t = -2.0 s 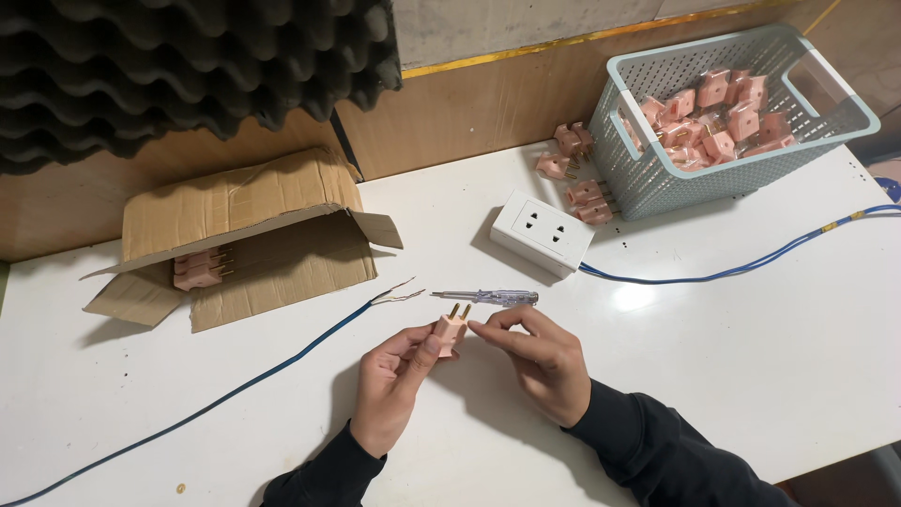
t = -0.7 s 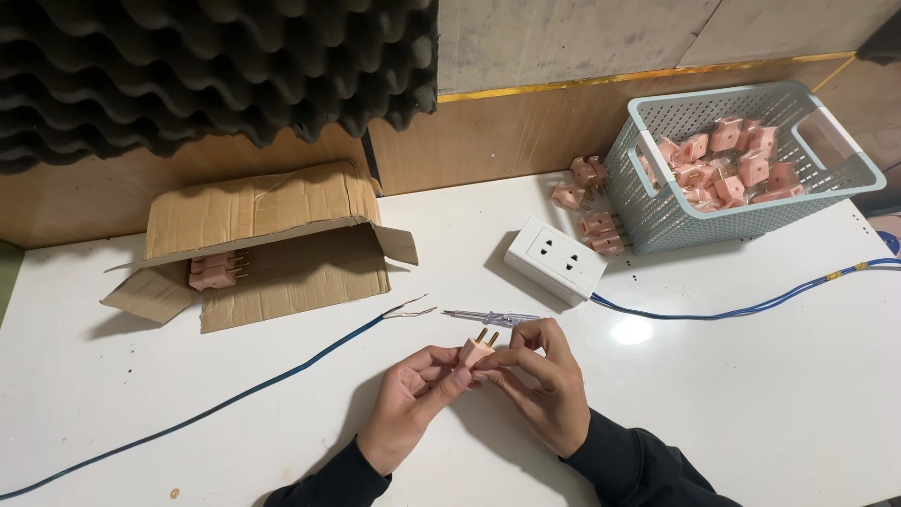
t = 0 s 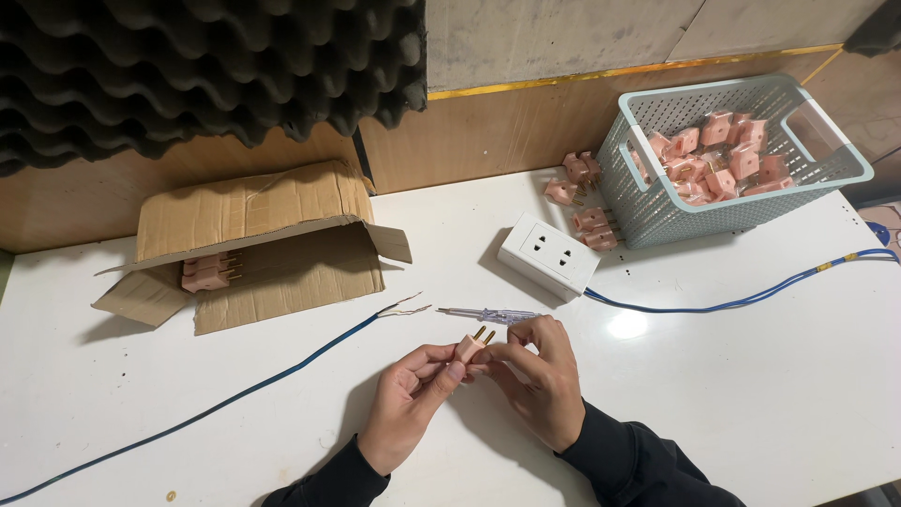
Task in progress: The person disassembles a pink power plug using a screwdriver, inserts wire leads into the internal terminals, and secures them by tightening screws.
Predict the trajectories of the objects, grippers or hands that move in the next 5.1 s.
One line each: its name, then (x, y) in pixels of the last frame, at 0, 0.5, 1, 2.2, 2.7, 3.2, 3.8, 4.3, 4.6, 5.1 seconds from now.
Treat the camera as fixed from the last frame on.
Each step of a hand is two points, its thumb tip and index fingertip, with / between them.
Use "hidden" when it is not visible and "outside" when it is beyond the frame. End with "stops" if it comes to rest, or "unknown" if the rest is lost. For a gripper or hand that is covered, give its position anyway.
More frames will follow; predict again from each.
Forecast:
pink two-pin power plug: (470, 348) (470, 349) (437, 333) (423, 324) (425, 326) (425, 324) (424, 323) (427, 334) (435, 353) (439, 365)
clear-handled tester screwdriver: (490, 314) (490, 314) (487, 316) (479, 357) (480, 360) (483, 361) (482, 351) (489, 345) (493, 352) (496, 357)
left hand: (460, 367)/(474, 352) (463, 370)/(473, 353) (423, 342)/(444, 341) (413, 339)/(423, 325) (414, 340)/(424, 326) (417, 343)/(421, 329) (418, 344)/(417, 333) (424, 361)/(414, 350) (430, 378)/(414, 385) (433, 386)/(419, 389)
right hand: (477, 355)/(484, 357) (478, 357)/(481, 357) (492, 336)/(500, 299) (485, 364)/(484, 356) (485, 364)/(484, 356) (482, 368)/(488, 356) (485, 361)/(489, 346) (495, 352)/(489, 346) (488, 358)/(487, 351) (499, 353)/(482, 356)

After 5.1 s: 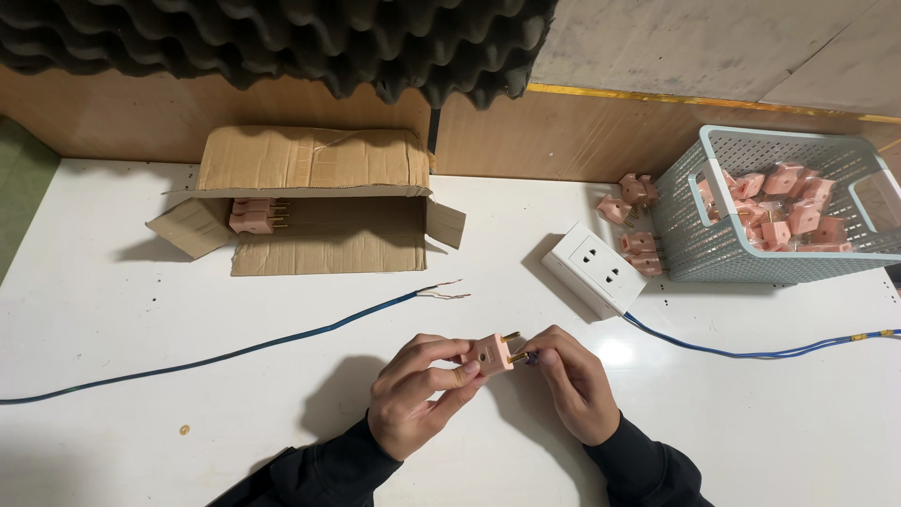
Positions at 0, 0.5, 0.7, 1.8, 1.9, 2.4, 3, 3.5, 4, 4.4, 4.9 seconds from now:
pink two-pin power plug: (491, 355) (491, 358) (495, 362) (495, 365) (489, 354) (469, 313) (466, 310) (468, 313) stops
left hand: (480, 374)/(469, 374) (477, 374)/(470, 376) (481, 377)/(473, 376) (479, 374)/(472, 377) (474, 369)/(471, 374) (459, 333)/(461, 306) (458, 326)/(466, 311) (460, 326)/(463, 325) (457, 324)/(460, 332) stops
right hand: (541, 354)/(521, 354) (523, 371)/(532, 353) (547, 352)/(526, 354) (536, 365)/(534, 357) (544, 359)/(532, 371) (527, 365)/(531, 352) stops

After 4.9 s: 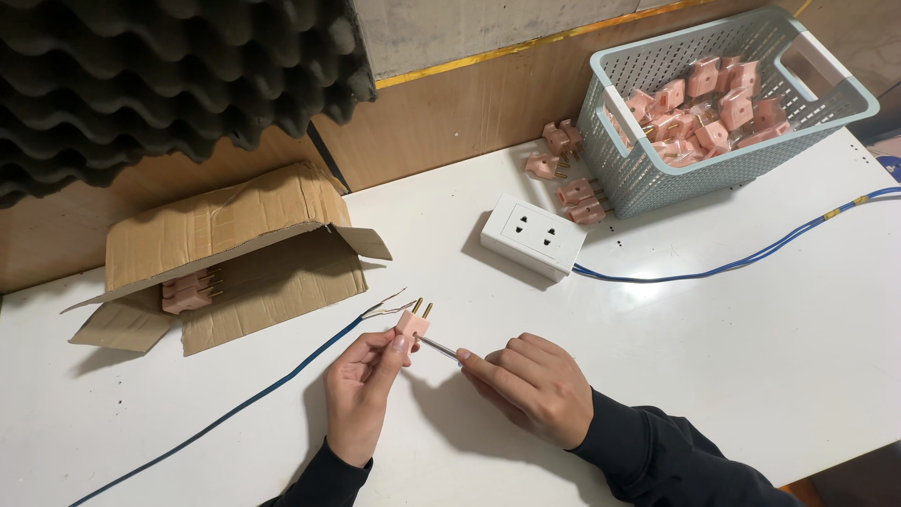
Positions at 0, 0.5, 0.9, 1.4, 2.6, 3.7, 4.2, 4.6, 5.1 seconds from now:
pink two-pin power plug: (411, 328) (412, 328) (409, 325) (405, 326) (411, 331) (398, 340) (244, 255) hidden hidden
clear-handled tester screwdriver: (462, 359) (466, 362) (468, 349) (466, 349) (471, 351) (485, 317) stops
left hand: (400, 342)/(406, 347) (402, 345)/(406, 347) (403, 346)/(403, 342) (401, 351)/(399, 344) (407, 356)/(400, 351) (393, 362)/(361, 314) (348, 332)/(311, 302) (364, 345)/(323, 306) (351, 346)/(318, 305)
right hand: (471, 367)/(463, 352) (471, 369)/(467, 352) (477, 360)/(470, 339) (470, 358)/(474, 348) (475, 344)/(473, 369) (406, 354)/(407, 331) (230, 258)/(268, 237) (222, 237)/(255, 224) (206, 249)/(247, 231)

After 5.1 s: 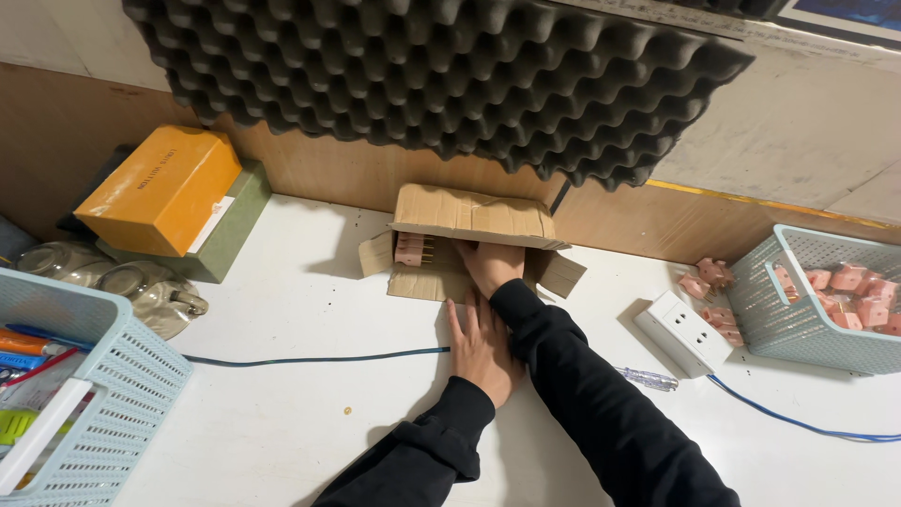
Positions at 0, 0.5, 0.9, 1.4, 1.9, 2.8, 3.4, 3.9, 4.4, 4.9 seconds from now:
pink two-pin power plug: (718, 315) (718, 315) (718, 315) (718, 315) (718, 315) (718, 315) (718, 315) (710, 307) (715, 298) (596, 368)
left hand: (518, 347)/(501, 305) (551, 336)/(556, 324) (616, 404)/(608, 387) (610, 398)/(615, 400) (613, 401)/(612, 401) (609, 402)/(608, 401) (595, 374)/(594, 389) (591, 371)/(597, 387) (600, 377)/(605, 369) (604, 383)/(598, 352)
right hand: (455, 228)/(478, 229) (566, 368)/(557, 340) (589, 428)/(573, 409) (586, 436)/(570, 415) (580, 445)/(566, 421) (587, 442)/(573, 430) (622, 442)/(582, 421) (708, 304)/(717, 305) (698, 318)/(706, 285) (639, 390)/(645, 350)

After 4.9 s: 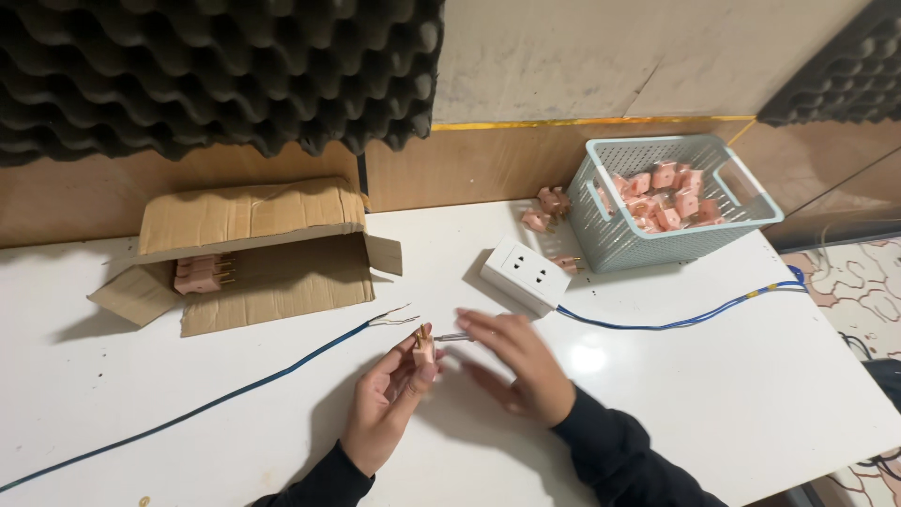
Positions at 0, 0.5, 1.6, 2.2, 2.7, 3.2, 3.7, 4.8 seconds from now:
clear-handled tester screwdriver: (459, 337) (494, 317) (477, 363) (463, 369) (457, 365) (462, 363) stops
pink two-pin power plug: (424, 349) (421, 353) (439, 383) (440, 385) (441, 383) (440, 383) (441, 385) (439, 376)
left hand: (428, 366)/(430, 328) (432, 368)/(424, 327) (455, 387)/(446, 371) (460, 393)/(440, 380) (456, 393)/(443, 376) (453, 391)/(447, 377) (456, 391)/(449, 374) (451, 387)/(449, 362)
right hand: (466, 360)/(459, 320) (493, 325)/(490, 314) (476, 373)/(480, 353) (464, 373)/(463, 347) (466, 369)/(449, 349) (469, 365)/(465, 337) (473, 369)/(467, 343) (484, 368)/(480, 342)

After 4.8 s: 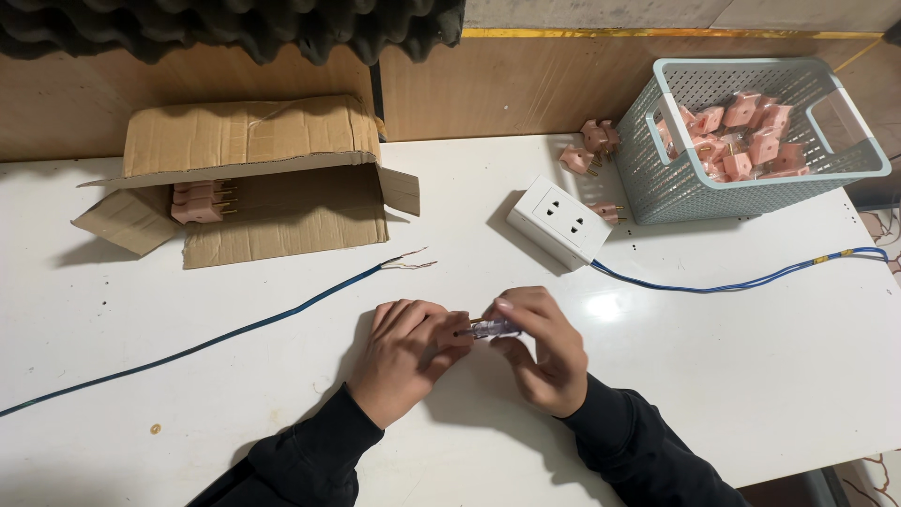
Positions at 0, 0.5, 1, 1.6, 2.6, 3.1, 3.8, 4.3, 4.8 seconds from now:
clear-handled tester screwdriver: (487, 330) (513, 285) (514, 266) (497, 314) (492, 325) (475, 315) (478, 311) (479, 318) (525, 272)
pink two-pin power plug: (452, 334) (436, 318) (450, 318) (449, 327) (448, 329) (447, 329) (449, 328) (449, 325) (444, 311)
left hand: (465, 347)/(464, 320) (422, 312)/(438, 289) (450, 331)/(463, 313) (459, 341)/(457, 306) (459, 341)/(458, 310) (461, 340)/(455, 303) (460, 339)/(442, 293) (454, 339)/(439, 289) (445, 324)/(423, 278)
right hand: (503, 334)/(501, 307) (539, 280)/(529, 255) (538, 280)/(530, 263) (501, 321)/(500, 301) (483, 336)/(503, 312) (494, 318)/(478, 291) (496, 313)/(487, 288) (488, 323)/(488, 295) (547, 269)/(571, 264)

